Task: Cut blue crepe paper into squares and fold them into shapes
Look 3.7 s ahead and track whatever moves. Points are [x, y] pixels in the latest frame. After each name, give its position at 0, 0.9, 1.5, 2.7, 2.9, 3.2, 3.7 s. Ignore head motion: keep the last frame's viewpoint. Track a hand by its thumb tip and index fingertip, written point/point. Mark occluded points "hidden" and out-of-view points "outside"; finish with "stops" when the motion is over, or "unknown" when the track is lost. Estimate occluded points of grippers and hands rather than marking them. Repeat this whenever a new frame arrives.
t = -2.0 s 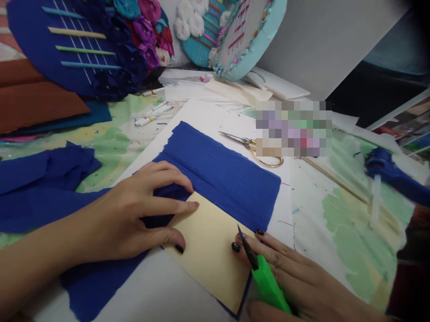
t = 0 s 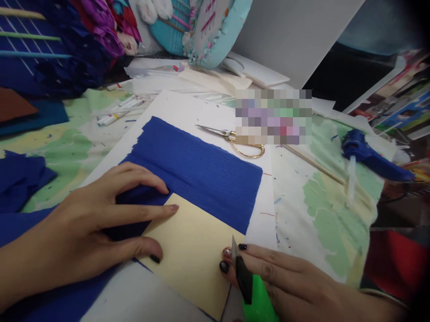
green utility knife: [255, 297] [258, 292] [259, 291] hidden hidden hidden [203, 221]
pale yellow square card: [191, 253] [193, 254] [193, 253] [195, 252] [193, 255] [192, 263] [190, 262]
left hand: [161, 223]/[179, 211] [162, 231]/[179, 213] [162, 230]/[178, 213] [164, 249]/[175, 218] [165, 249]/[169, 223] [164, 238]/[171, 221] [146, 228]/[166, 222]
right hand: [255, 306]/[234, 289] [256, 304]/[241, 296] [252, 313]/[246, 301] unknown

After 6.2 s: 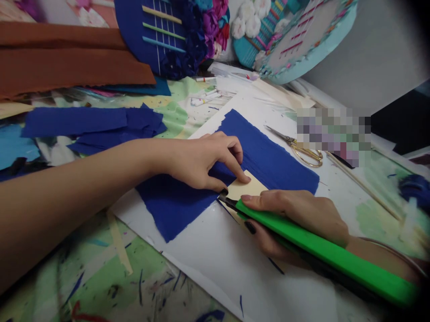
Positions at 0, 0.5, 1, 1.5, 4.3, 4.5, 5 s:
green utility knife: hidden [314, 251] [313, 258] [310, 263] [309, 272] [309, 273] [312, 277]

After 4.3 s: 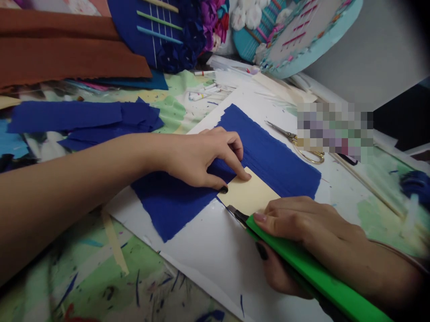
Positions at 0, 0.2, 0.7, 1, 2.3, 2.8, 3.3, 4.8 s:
green utility knife: [312, 273] [313, 274] [315, 277] [313, 276] [370, 237] outside outside outside
pale yellow square card: [250, 200] [251, 201] [250, 202] [251, 203] [258, 212] [260, 211] [272, 218] [277, 224]
left hand: [225, 188]/[248, 181] [225, 188]/[248, 181] [225, 189]/[248, 181] [225, 189]/[248, 181] [223, 187]/[247, 182] [234, 175]/[247, 181] [272, 235]/[245, 208] [270, 229]/[276, 204]
right hand: [267, 234]/[260, 237] [270, 227]/[265, 237] [275, 245]/[261, 242] [280, 247]/[262, 245] [303, 221]/[295, 216] [323, 287]/[325, 283] [326, 284]/[325, 285] [335, 301]/outside

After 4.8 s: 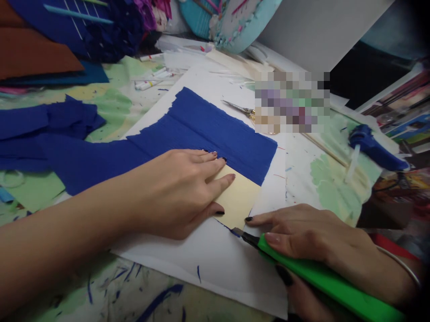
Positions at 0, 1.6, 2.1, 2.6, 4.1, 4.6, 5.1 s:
green utility knife: [322, 280] [362, 286] [355, 235] [307, 173] [317, 166] stops
pale yellow square card: [232, 197] [234, 199] [210, 235] outside outside stops
blue crepe paper sheet: [189, 136] [189, 136] [189, 136] [189, 136] [193, 148] [197, 151] [198, 150]
left hand: [224, 203]/[232, 179] [223, 203]/[235, 178] [225, 283]/[216, 212] [175, 287]/[122, 304] [108, 126]/[102, 120] [124, 119]/[135, 119] [136, 127]/[145, 129]
right hand: [274, 248]/[277, 263] [312, 272]/[316, 254] [316, 192]/[320, 171] [330, 148]/[302, 123] [222, 105]/[223, 98] stops

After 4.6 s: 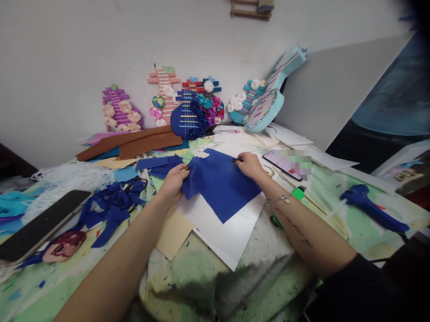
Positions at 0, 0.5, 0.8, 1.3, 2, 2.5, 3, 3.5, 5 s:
blue crepe paper sheet: [216, 182] [217, 181] [217, 182] [217, 181] [217, 180] [217, 178] [217, 176] [217, 174] [207, 175]
left hand: [193, 165]/[195, 165] [195, 167]/[197, 168] [199, 173]/[199, 173] [203, 187]/[200, 179] [200, 186]/[197, 182] [200, 187]/[197, 182] [199, 188]/[198, 182] [196, 185]/[196, 178] [229, 219]/[218, 224]
right hand: [234, 162]/[236, 159] [234, 162]/[237, 159] [234, 162]/[236, 159] [233, 159]/[235, 160] [231, 157]/[231, 159] [233, 155]/[233, 157] [233, 152]/[233, 155] [235, 152]/[235, 156] [230, 150]/[228, 144]

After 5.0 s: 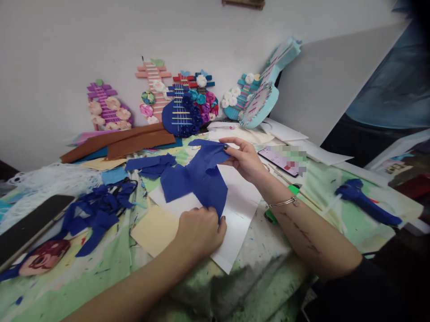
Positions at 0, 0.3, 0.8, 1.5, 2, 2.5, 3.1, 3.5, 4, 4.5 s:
left hand: [224, 219]/[213, 224] [217, 221]/[211, 229] [217, 218]/[209, 226] [214, 217]/[209, 227] [214, 217]/[208, 228] [213, 217]/[207, 226] [208, 213]/[204, 225] [197, 202]/[189, 216] [192, 203]/[180, 216] [199, 208]/[188, 211]

